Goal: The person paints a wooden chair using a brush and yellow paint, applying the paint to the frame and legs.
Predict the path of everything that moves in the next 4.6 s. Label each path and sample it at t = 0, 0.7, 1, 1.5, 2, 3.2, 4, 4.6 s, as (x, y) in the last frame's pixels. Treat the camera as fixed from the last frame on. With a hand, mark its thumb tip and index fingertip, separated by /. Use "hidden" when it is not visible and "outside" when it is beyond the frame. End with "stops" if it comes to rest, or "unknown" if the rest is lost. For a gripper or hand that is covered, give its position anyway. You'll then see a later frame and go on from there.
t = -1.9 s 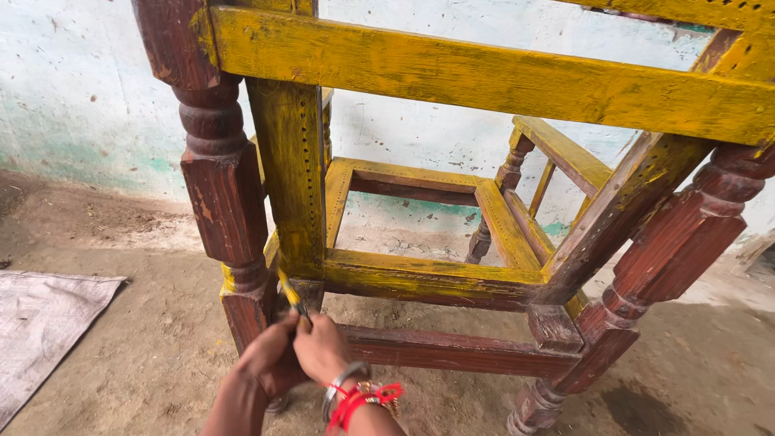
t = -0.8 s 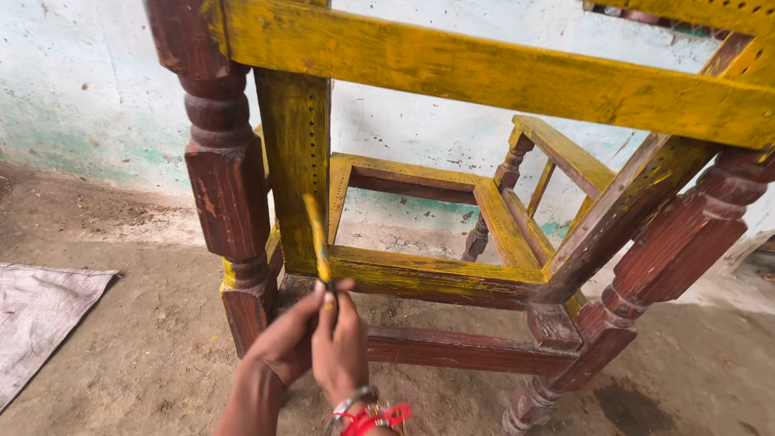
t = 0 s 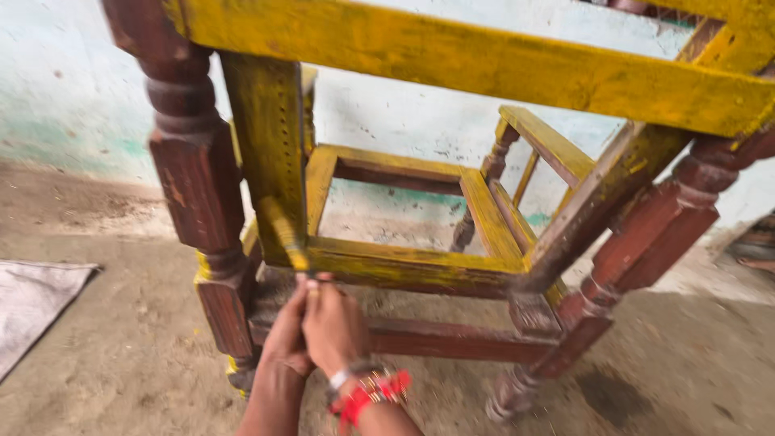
paintbrush with yellow-coated bristles: (300, 262) (464, 333) (424, 307) (316, 297) (444, 307) (318, 298) (415, 300) (376, 299)
left hand: (302, 284)/(324, 287) (449, 338)/(454, 355) (416, 319)/(425, 331) (319, 309)/(338, 314) (434, 318)/(441, 328) (329, 295)/(346, 308) (423, 313)/(404, 324) (370, 308)/(381, 325)
right hand: (312, 285)/(314, 298) (412, 319)/(400, 329) (417, 317)/(405, 327) (327, 314)/(325, 325) (417, 325)/(406, 336) (332, 309)/(318, 319) (418, 318)/(397, 325) (376, 304)/(354, 319)

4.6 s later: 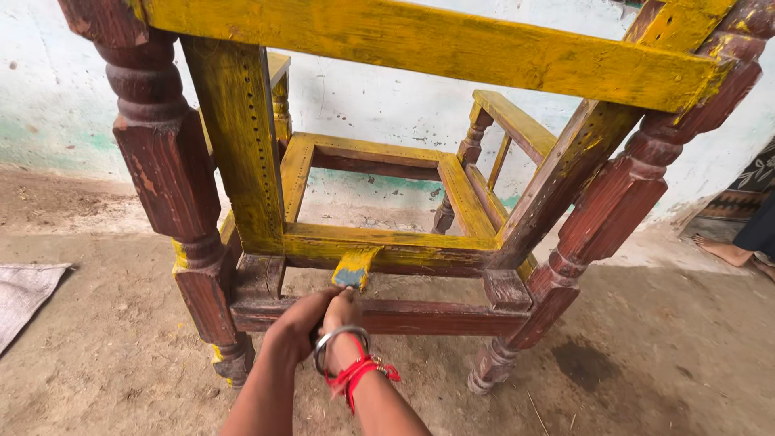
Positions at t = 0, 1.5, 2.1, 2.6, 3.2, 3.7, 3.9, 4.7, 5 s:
paintbrush with yellow-coated bristles: (350, 279) (433, 274) (323, 269) (341, 262) (432, 273) (424, 281) (407, 281) (304, 279) (348, 273)
left hand: (344, 287)/(355, 302) (433, 274)/(447, 285) (341, 267)/(367, 276) (353, 265)/(372, 278) (428, 286)/(444, 300) (431, 297)/(436, 308) (416, 299)/(420, 309) (324, 287)/(330, 290) (372, 289)/(376, 294)
right hand: (351, 285)/(331, 300) (423, 279)/(420, 290) (346, 280)/(344, 286) (358, 284)/(358, 298) (418, 297)/(413, 310) (418, 301)/(418, 307) (402, 305)/(404, 309) (319, 299)/(324, 307) (362, 294)/(369, 304)

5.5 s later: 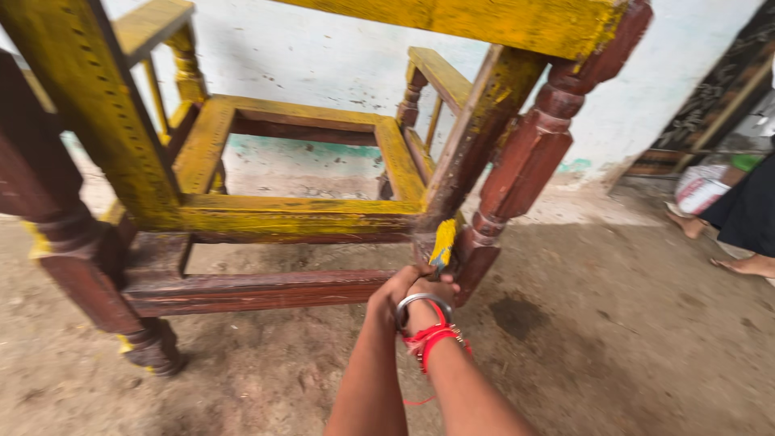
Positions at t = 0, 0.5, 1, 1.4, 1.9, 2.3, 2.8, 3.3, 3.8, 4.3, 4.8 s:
paintbrush with yellow-coated bristles: (441, 256) (357, 243) (276, 249) (173, 259) (228, 253) (279, 240) (360, 242) (408, 245) (340, 249) (325, 245) (336, 245)
left hand: (433, 267)/(446, 279) (360, 255)/(352, 272) (282, 259)/(281, 277) (189, 260)/(210, 270) (236, 255)/(256, 266) (290, 245)/(307, 258) (380, 251)/(385, 262) (405, 255)/(416, 264) (345, 253)/(361, 257) (337, 250)/(356, 255) (343, 247)/(358, 257)
right hand: (428, 271)/(424, 285) (359, 264)/(353, 278) (275, 275)/(270, 284) (193, 281)/(185, 293) (240, 271)/(233, 283) (291, 262)/(285, 270) (369, 265)/(361, 276) (398, 253)/(391, 265) (352, 254)/(357, 268) (343, 254)/(348, 264) (347, 261)/(346, 280)

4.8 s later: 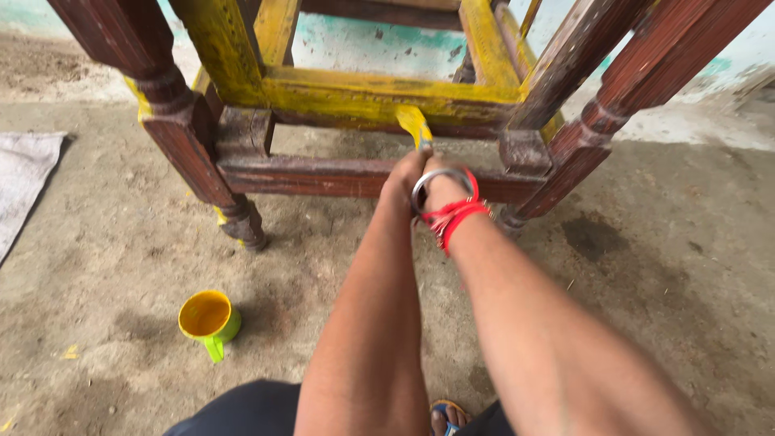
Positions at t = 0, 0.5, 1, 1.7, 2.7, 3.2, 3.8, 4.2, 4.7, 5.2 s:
paintbrush with yellow-coated bristles: (423, 139) (511, 161) (464, 131) (442, 147) (481, 144) (437, 141) (476, 159) (495, 157) (451, 147) (459, 150)
left hand: (429, 142)/(444, 155) (519, 169)/(530, 183) (447, 138)/(466, 150) (452, 146)/(480, 156) (479, 153)/(474, 168) (431, 145)/(433, 160) (481, 162)/(491, 177) (502, 164)/(494, 181) (453, 150)/(458, 166) (470, 149)/(477, 168)
right hand: (435, 156)/(430, 177) (522, 176)/(500, 193) (449, 153)/(444, 168) (459, 161)/(466, 169) (469, 164)/(458, 170) (427, 155)/(421, 174) (483, 169)/(482, 194) (497, 164)/(483, 181) (444, 156)/(435, 166) (472, 153)/(462, 175)

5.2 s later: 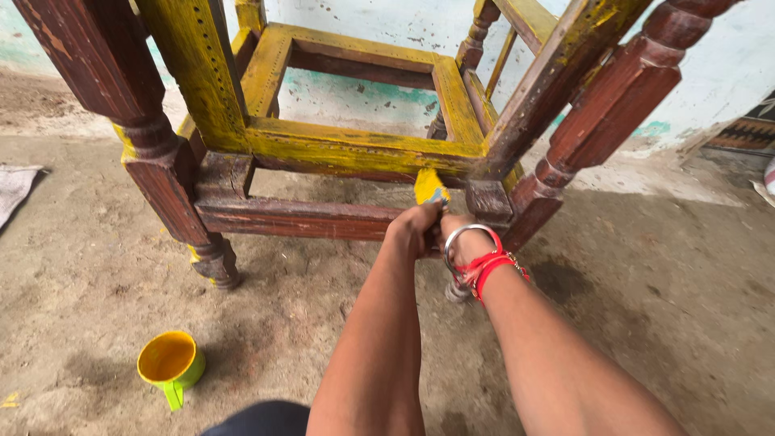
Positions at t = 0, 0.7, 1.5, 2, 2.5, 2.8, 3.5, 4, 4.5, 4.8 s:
paintbrush with yellow-coated bristles: (435, 197) (437, 180) (460, 222) (426, 199) (477, 199) (402, 193) (382, 202) (460, 196) (456, 203) (411, 196)
left hand: (444, 197)/(451, 215) (473, 185)/(488, 194) (254, 169)/(230, 159) (262, 166)/(221, 158) (250, 184)/(207, 170) (242, 192)/(199, 184) (295, 191)/(259, 183) (272, 184)/(230, 176) (252, 193)/(217, 191) (263, 195)/(230, 193)
right hand: (446, 201)/(437, 220) (449, 231)/(461, 214) (456, 219)/(457, 225) (431, 215)/(438, 216) (482, 217)/(484, 221) (393, 204)/(395, 209) (388, 220)/(399, 218) (467, 217)/(471, 219) (445, 216)/(441, 224) (404, 205)/(400, 221)

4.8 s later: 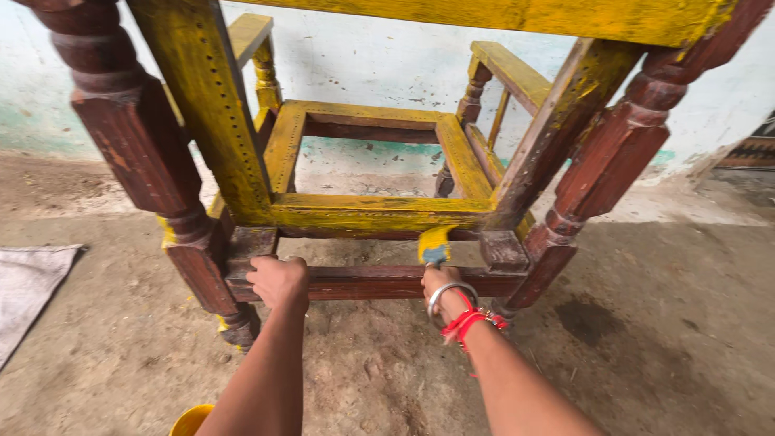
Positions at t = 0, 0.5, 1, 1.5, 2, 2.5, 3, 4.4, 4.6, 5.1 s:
paintbrush with yellow-coated bristles: (434, 254) (495, 263) (480, 256) (473, 256) (478, 262) (486, 256) (510, 255) (495, 237) (501, 240) (481, 243)
left hand: (296, 264)/(266, 264) (322, 266)/(299, 265) (325, 271)/(304, 271) (280, 272)/(252, 274) (282, 260)/(265, 263) (271, 265)/(254, 272) (274, 260)/(259, 263) (238, 262)/(226, 269) (232, 271)/(220, 280) (279, 261)/(259, 265)
right hand: (427, 264)/(425, 280) (502, 273)/(491, 286) (472, 266)/(465, 275) (464, 263)/(459, 272) (482, 272)/(489, 279) (478, 274)/(488, 281) (516, 268)/(526, 276) (499, 249)/(510, 252) (503, 250)/(515, 254) (482, 252)/(497, 259)

